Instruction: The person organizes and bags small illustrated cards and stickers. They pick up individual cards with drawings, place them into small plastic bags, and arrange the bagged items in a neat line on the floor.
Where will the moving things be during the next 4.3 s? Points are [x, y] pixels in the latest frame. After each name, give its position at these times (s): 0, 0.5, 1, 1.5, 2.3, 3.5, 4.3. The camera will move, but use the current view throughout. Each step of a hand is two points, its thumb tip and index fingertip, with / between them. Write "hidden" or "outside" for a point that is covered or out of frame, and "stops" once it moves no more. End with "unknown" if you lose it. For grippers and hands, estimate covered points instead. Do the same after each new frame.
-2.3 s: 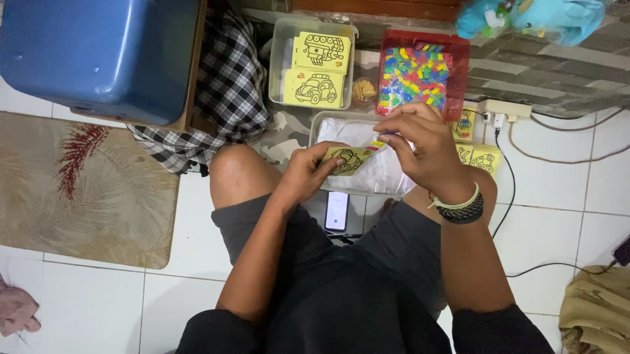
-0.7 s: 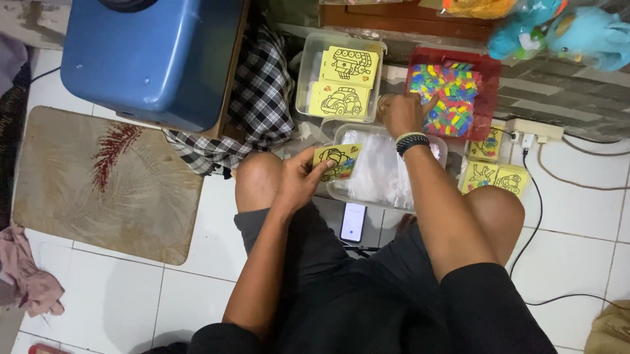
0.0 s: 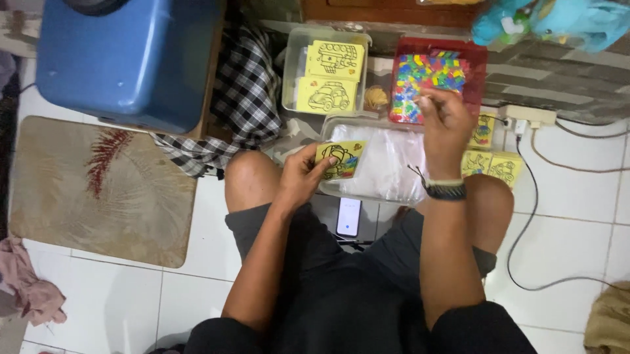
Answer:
yellow car drawing card: [339, 160] [374, 167] [365, 178] [360, 179] [358, 181] [413, 174] [408, 160]
small clear plastic bag: [342, 154] [377, 161] [368, 172] [363, 173] [360, 173] [420, 157] [409, 157]
strip of multicolored packets: [348, 166] [378, 171] [370, 185] [367, 188] [371, 185] [417, 178] hidden
thin wooden stick: [418, 90] [424, 139] [383, 156] hidden hidden hidden hidden
left hand: [334, 161]/[333, 152] [354, 167]/[362, 156] [355, 173]/[362, 157] [356, 171]/[360, 154] [359, 154]/[361, 149] [378, 142]/[387, 132] [364, 145]/[368, 136]
right hand: [422, 98]/[421, 91] [420, 138]/[430, 137] [387, 151]/[391, 148] [398, 144]/[391, 138] [381, 158]/[382, 156] [422, 141]/[441, 115] [409, 149]/[410, 145]

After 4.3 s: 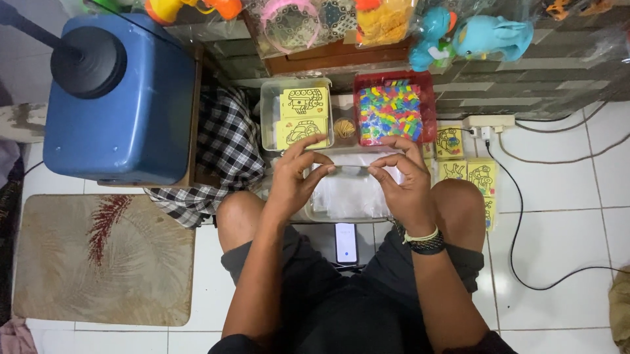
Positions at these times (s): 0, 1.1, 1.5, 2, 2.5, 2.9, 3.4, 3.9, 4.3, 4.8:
yellow car drawing card: [349, 170] [371, 168] [537, 160] [506, 222] [476, 222] [479, 212] [479, 212] [479, 212] hidden hidden
small clear plastic bag: [349, 168] [371, 168] [537, 160] [506, 222] [476, 222] [479, 212] [479, 212] [479, 212] hidden hidden
strip of multicolored packets: hidden [387, 175] [529, 175] [504, 230] [501, 222] [499, 216] [499, 216] hidden hidden hidden
small clear plastic bag: hidden hidden hidden hidden hidden hidden [356, 177] [359, 182] [347, 176] [346, 189]
left hand: [332, 166]/[333, 158] [330, 164]/[328, 155] [347, 203]/[343, 168] [353, 211]/[353, 176] [355, 211]/[360, 176] [352, 211]/[358, 179] [355, 194]/[360, 187] [342, 176]/[347, 174] [328, 180]/[335, 176] [335, 195]/[335, 184]
right hand: [372, 164]/[372, 160] [376, 166]/[378, 167] [495, 169]/[497, 170] [487, 230]/[489, 230] [470, 227]/[467, 227] [475, 226]/[483, 225] [455, 240]/[455, 238] [496, 171]/[497, 167] [354, 179]/[359, 166] [352, 190]/[373, 157]

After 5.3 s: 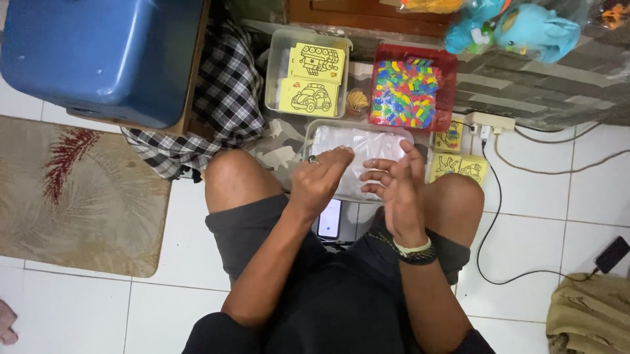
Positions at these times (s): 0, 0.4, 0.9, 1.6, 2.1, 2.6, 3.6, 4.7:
yellow tank drawing card: [319, 61] [319, 61] [319, 61] [319, 61] [319, 61] [301, 60] [427, 123] [388, 144]
small clear plastic bag: [367, 157] [367, 164] [373, 164] [351, 157] [328, 160] [317, 157] [353, 161] [362, 175]
left hand: [352, 154]/[355, 153] [369, 201]/[363, 143] [356, 181]/[358, 163] [338, 172]/[339, 156] [316, 175]/[317, 159] [306, 176]/[307, 159] [335, 169]/[333, 154] [354, 180]/[354, 164]
right hand: [405, 159]/[400, 142] [379, 160]/[403, 132] [391, 161]/[408, 142] [370, 153]/[370, 147] [316, 78]/[299, 62] [309, 77]/[298, 61] [420, 157]/[491, 114] [404, 161]/[430, 119]

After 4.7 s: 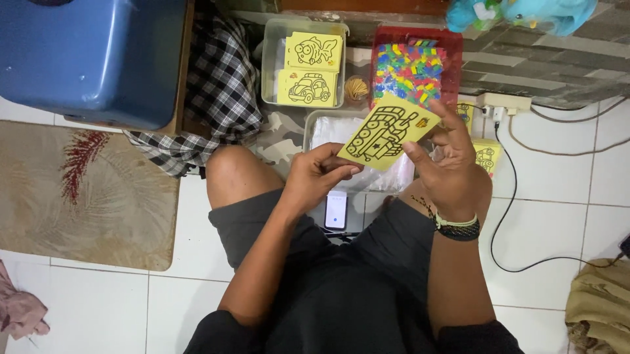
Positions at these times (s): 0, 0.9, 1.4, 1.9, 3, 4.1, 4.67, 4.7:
yellow tank drawing card: [388, 132] [347, 182] [328, 164] [318, 166] [320, 157] [354, 171] [328, 168] [329, 168]
small clear plastic bag: [362, 165] [352, 170] [328, 156] [311, 157] [313, 148] [359, 162] [333, 157] [334, 157]
thin wooden stick: hidden hidden hidden hidden [362, 87] [375, 146] hidden hidden
left hand: [354, 170]/[354, 154] [355, 173]/[356, 150] [318, 165]/[316, 149] [303, 168]/[301, 156] [307, 160]/[304, 149] [347, 174]/[351, 156] [325, 164]/[325, 159] [323, 164]/[324, 160]
right hand: [405, 149]/[431, 104] [367, 170]/[364, 168] [379, 116]/[374, 111] [359, 107]/[352, 104] [367, 78]/[364, 84] [374, 144]/[379, 135] [425, 87]/[424, 76] [423, 87]/[421, 76]

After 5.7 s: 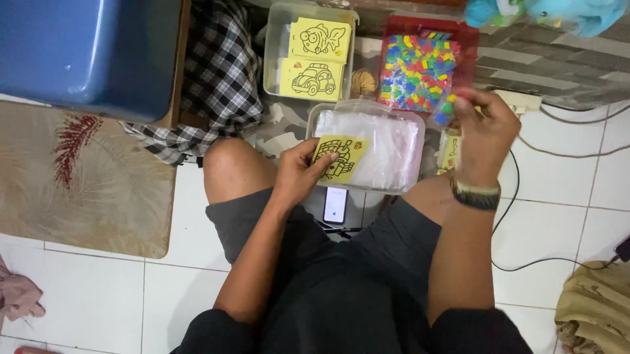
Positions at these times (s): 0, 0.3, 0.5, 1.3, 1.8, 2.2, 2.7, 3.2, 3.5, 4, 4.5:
yellow tank drawing card: [340, 159] [348, 163] [348, 165] [347, 164] [344, 164] [346, 163] [350, 157] [355, 154] [362, 153] [364, 168] [363, 161]
small clear plastic bag: [344, 150] [353, 154] [353, 156] [349, 156] [348, 155] [351, 154] [353, 150] [356, 146] [364, 140] [367, 158] [363, 161]
strip of multicolored packets: [448, 107] [403, 128] [381, 135] [363, 147] [362, 154] [354, 172] hidden hidden hidden [374, 177] [373, 167]
left hand: [333, 158]/[331, 145] [340, 164]/[341, 152] [340, 166]/[343, 153] [339, 168]/[341, 156] [339, 166]/[340, 154] [339, 165]/[339, 153] [349, 168]/[348, 145] [348, 147]/[350, 145] [337, 136]/[336, 116] [353, 158]/[361, 152] [352, 153]/[359, 143]
right hand: [457, 98]/[462, 91] [405, 128]/[411, 121] [379, 131]/[386, 126] [368, 139]/[375, 133] [367, 150]/[376, 133] [411, 134]/[438, 103] [383, 145]/[383, 142] [375, 145]/[373, 145] [391, 135]/[383, 146] [398, 135]/[387, 147] [384, 157]/[394, 138]

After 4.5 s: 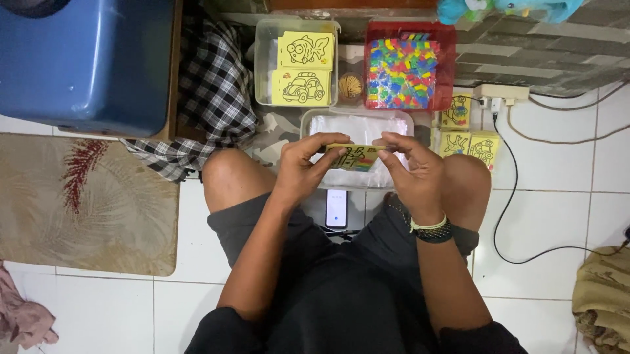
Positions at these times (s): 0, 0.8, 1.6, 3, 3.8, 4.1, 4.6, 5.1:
yellow tank drawing card: [355, 157] [359, 158] [364, 152] [469, 163] [452, 155] [454, 150] stops
small clear plastic bag: [355, 157] [359, 158] [364, 152] [469, 163] [452, 155] [454, 150] stops
strip of multicolored packets: [365, 162] [373, 162] [381, 165] [470, 177] [454, 163] [454, 161] [454, 161] hidden
small clear plastic bag: hidden hidden hidden hidden hidden hidden [359, 153] [379, 155]
left hand: [343, 150]/[348, 139] [340, 155]/[343, 150] [336, 138]/[336, 126] [345, 182]/[352, 150] [349, 183]/[355, 150] [354, 179]/[356, 149] [349, 162]/[349, 158] [348, 151]/[357, 149]
right hand: [375, 152]/[383, 133] [390, 145]/[386, 148] [389, 148]/[388, 147] [478, 170]/[482, 166] [468, 159]/[467, 155] [454, 175]/[453, 178] [492, 179]/[488, 180] [399, 151]/[421, 126]

